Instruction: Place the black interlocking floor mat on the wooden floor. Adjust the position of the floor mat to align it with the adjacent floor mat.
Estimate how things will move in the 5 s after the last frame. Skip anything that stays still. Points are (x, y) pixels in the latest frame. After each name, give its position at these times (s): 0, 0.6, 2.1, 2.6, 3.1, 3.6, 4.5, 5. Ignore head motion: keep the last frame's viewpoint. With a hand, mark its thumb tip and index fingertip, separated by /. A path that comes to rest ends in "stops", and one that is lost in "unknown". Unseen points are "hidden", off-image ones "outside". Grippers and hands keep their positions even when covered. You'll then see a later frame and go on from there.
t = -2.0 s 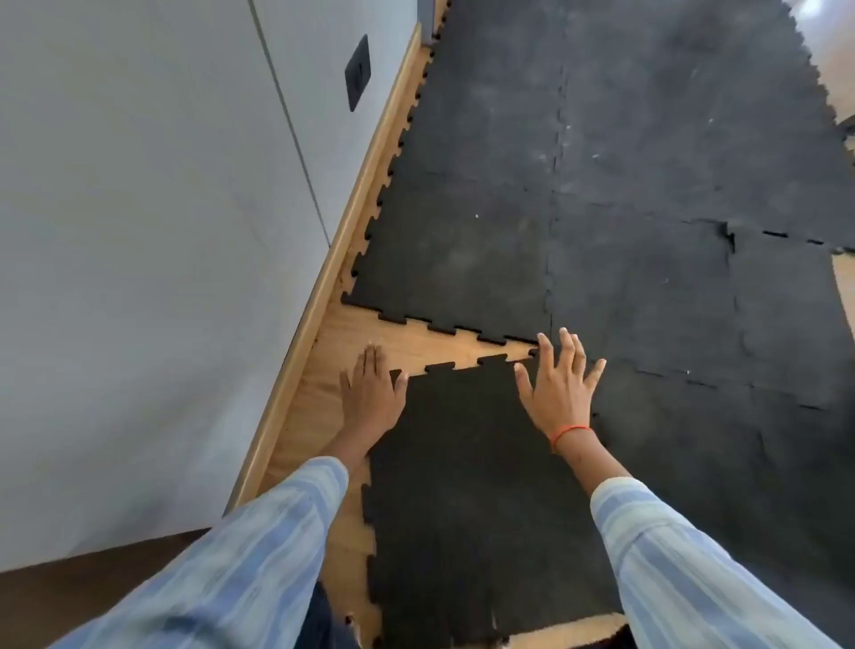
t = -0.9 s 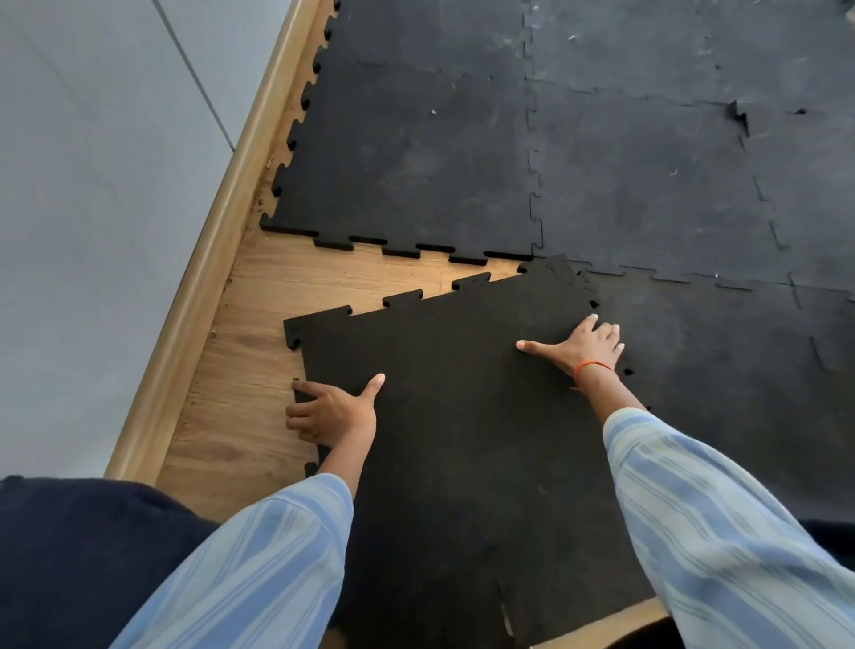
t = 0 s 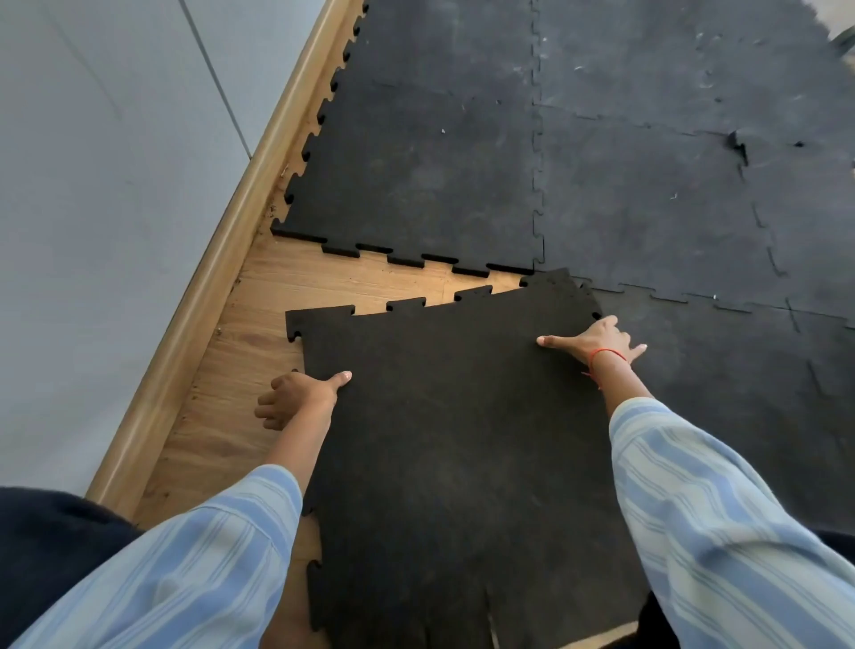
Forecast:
black interlocking floor mat: (468, 444) (445, 431) (423, 384) (386, 387) (388, 385) (387, 382) (389, 385) (383, 391)
left hand: (344, 370)/(293, 396) (307, 240)/(288, 232) (300, 267)/(254, 274) (348, 318)/(311, 264) (363, 307)/(341, 241) (388, 266)/(353, 225) (391, 277)/(354, 222) (391, 288)/(349, 234)
right hand: (541, 336)/(608, 328) (546, 291)/(571, 290) (561, 262)/(583, 288) (501, 334)/(549, 343) (509, 355)/(551, 356) (507, 355)/(549, 356) (512, 383)/(545, 388) (529, 366)/(570, 377)

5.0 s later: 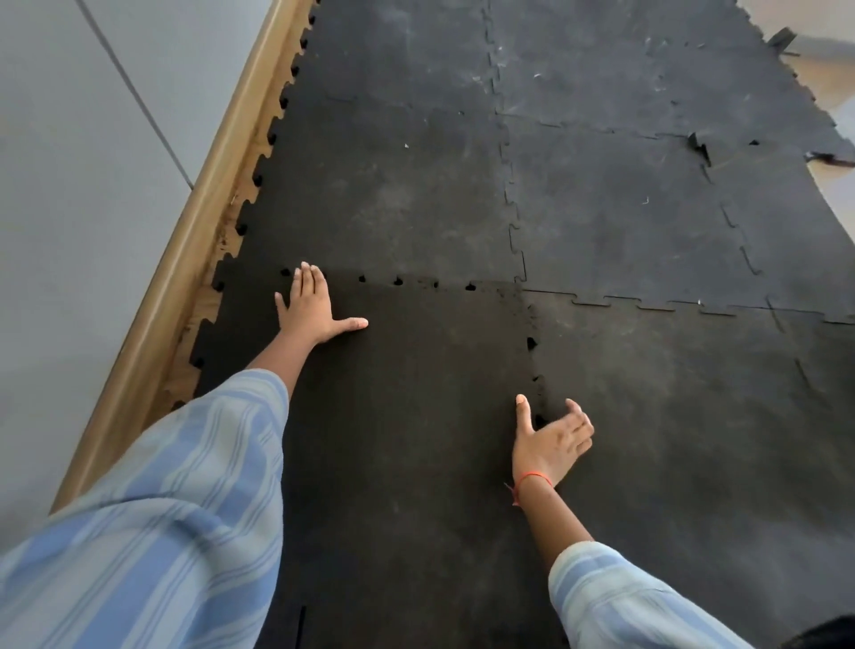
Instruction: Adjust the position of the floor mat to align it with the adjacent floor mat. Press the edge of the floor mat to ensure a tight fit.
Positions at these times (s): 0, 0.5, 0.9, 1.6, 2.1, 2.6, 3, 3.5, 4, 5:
left hand: (364, 323)/(313, 266) (365, 320)/(316, 270) (365, 320)/(343, 262) (364, 329)/(342, 269) (352, 330)/(283, 275) (356, 330)/(319, 278) (398, 346)/(371, 289) (439, 390)/(409, 304) stops
right hand: (525, 398)/(568, 404) (514, 371)/(537, 353) (408, 318)/(434, 271) (403, 330)/(421, 281) (404, 329)/(420, 285) (405, 335)/(451, 285) (426, 341)/(478, 284) (442, 343)/(502, 292) (528, 330)/(548, 310) (530, 342)/(549, 306)

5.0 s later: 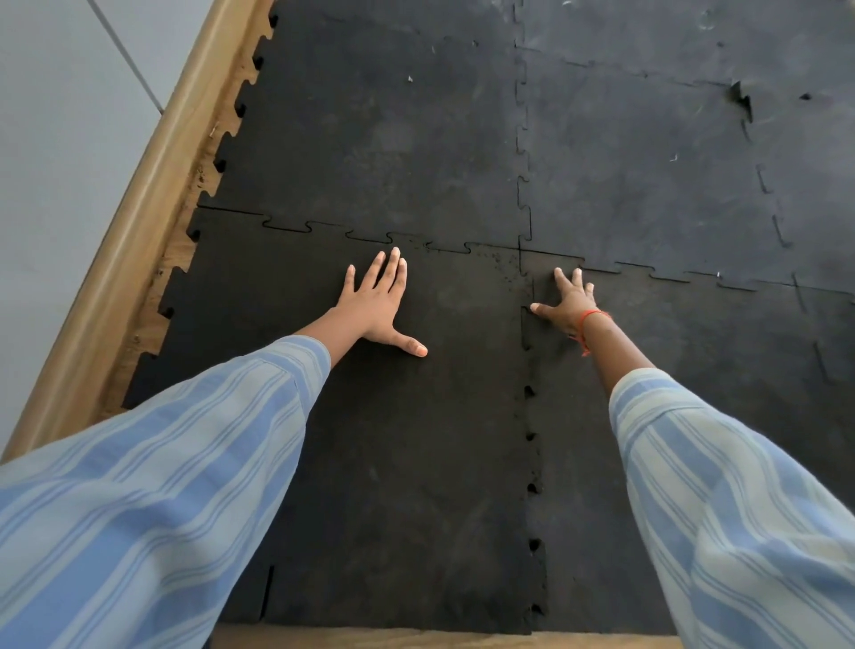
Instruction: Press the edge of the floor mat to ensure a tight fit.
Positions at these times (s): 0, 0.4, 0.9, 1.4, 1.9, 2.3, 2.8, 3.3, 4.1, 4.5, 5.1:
black interlocking floor mat: (353, 400) (346, 406) (346, 411) (350, 410) (348, 417) (353, 421) (338, 408) (335, 405) (337, 404) (338, 407) (344, 408)
left hand: (427, 354)/(400, 259) (425, 356)/(399, 260) (423, 356)/(406, 278) (423, 355)/(402, 286) (423, 356)/(404, 289) (423, 356)/(413, 297) (437, 428)/(444, 329) (420, 433)/(446, 332) (423, 432)/(448, 331) (423, 433)/(447, 331) (437, 396)/(446, 298)
right hand: (529, 307)/(554, 269) (525, 373)/(550, 300) (532, 386)/(550, 307) (533, 429)/(556, 324) (533, 454)/(558, 348) (533, 480)/(551, 362) (525, 531)/(547, 400) (543, 523)/(547, 434) (530, 555)/(541, 448) (481, 550)/(513, 425) (491, 363)/(521, 322)

